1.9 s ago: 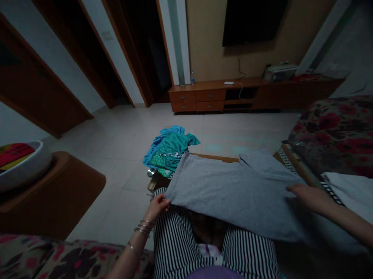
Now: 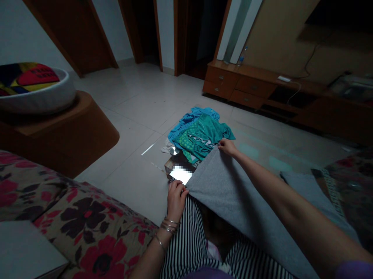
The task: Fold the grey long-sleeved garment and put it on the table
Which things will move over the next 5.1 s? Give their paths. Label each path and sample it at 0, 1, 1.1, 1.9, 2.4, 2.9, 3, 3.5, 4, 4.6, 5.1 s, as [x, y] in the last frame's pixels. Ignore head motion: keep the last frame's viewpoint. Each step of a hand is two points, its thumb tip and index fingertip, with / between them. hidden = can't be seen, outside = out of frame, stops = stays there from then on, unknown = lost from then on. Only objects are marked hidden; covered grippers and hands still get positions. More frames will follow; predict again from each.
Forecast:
grey shirt: [248, 205] [250, 207] [250, 207] [248, 208] [247, 207] [247, 207] [247, 205] [239, 205] [250, 201] [255, 206] [255, 205]
left hand: [187, 190]/[187, 193] [190, 195]/[189, 189] [190, 196]/[190, 190] [191, 197]/[190, 194] [191, 197]/[187, 199] [188, 196]/[186, 193] [188, 193]/[185, 196] [179, 183]/[173, 186] [188, 180]/[184, 175] [267, 175]/[270, 170] [265, 174]/[267, 173]
right hand: [219, 147]/[219, 147] [216, 147]/[218, 148] [217, 146]/[217, 146] [215, 146]/[216, 146] [214, 148]/[215, 151] [212, 142]/[213, 144] [210, 142]/[212, 144] [204, 135]/[203, 133] [238, 146]/[232, 144] [273, 163]/[268, 161] [269, 160]/[268, 160]

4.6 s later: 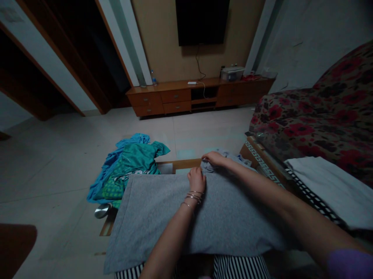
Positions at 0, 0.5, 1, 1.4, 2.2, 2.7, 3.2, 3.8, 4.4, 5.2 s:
grey shirt: [210, 213] [210, 213] [208, 211] [210, 212] [205, 204] [204, 203] [208, 196] [231, 200] [238, 201] [238, 203]
left hand: [203, 176]/[203, 170] [202, 176]/[203, 174] [202, 176]/[202, 174] [204, 170]/[201, 171] [205, 161]/[204, 156] [204, 160]/[203, 157] [205, 153]/[206, 149] [258, 170]/[262, 171] [255, 169]/[252, 168] [254, 167]/[255, 166]
right hand: [205, 160]/[202, 160] [202, 159]/[202, 160] [224, 150]/[223, 149] [224, 147]/[224, 147] [223, 146]/[221, 144] [221, 147]/[222, 146] unknown

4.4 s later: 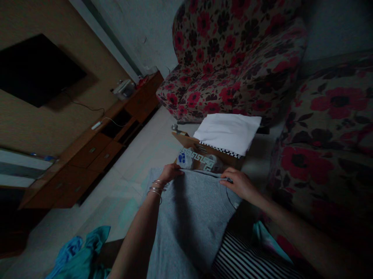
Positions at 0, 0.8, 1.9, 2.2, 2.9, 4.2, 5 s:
grey shirt: [184, 229] [185, 230] [178, 225] [180, 236] [172, 243] [172, 255] [176, 252]
left hand: [182, 173]/[182, 173] [180, 172]/[182, 169] [151, 168]/[147, 167] [147, 192]/[146, 191] [146, 208]/[145, 198] [147, 219]/[150, 210] [145, 221]/[149, 214]
right hand: [222, 181]/[221, 181] [226, 181]/[224, 175] [184, 163]/[182, 160] [155, 175]/[160, 169] [144, 171]/[145, 171] [187, 179]/[178, 181] [182, 167]/[179, 171]

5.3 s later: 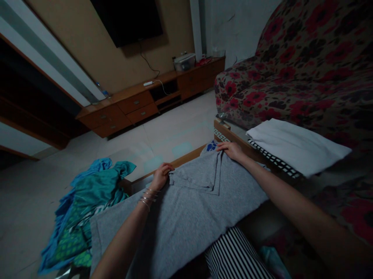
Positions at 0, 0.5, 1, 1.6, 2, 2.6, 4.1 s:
grey shirt: [185, 213] [184, 214] [190, 220] [193, 223] [190, 224] [179, 253] [172, 260]
left hand: [167, 175]/[174, 171] [172, 184]/[181, 182] [196, 178]/[190, 167] outside/[98, 269] outside outside outside
right hand: [225, 149]/[217, 150] [229, 160]/[219, 159] [212, 163]/[210, 155] [199, 185]/[195, 177] [119, 261]/[115, 256] outside/[96, 273] outside

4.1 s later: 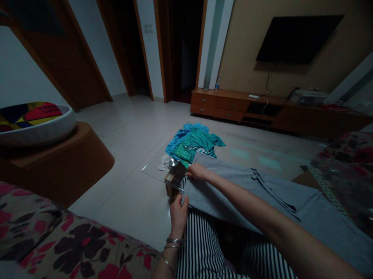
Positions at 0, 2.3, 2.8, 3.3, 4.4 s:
grey shirt: [265, 203] [280, 206] [309, 210] [355, 197] [322, 213]
left hand: [187, 197]/[186, 204] [215, 197]/[212, 191] [257, 191]/[248, 179] outside outside
right hand: [186, 174]/[189, 175] [198, 152]/[200, 145] unknown

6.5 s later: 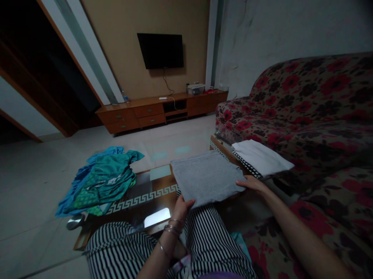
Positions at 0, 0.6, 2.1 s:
left hand: [195, 200]/[192, 193] [192, 201]/[191, 194] [194, 212]/[190, 205]
right hand: [237, 181]/[237, 181] [238, 180]/[237, 179] [244, 186]/[247, 183]

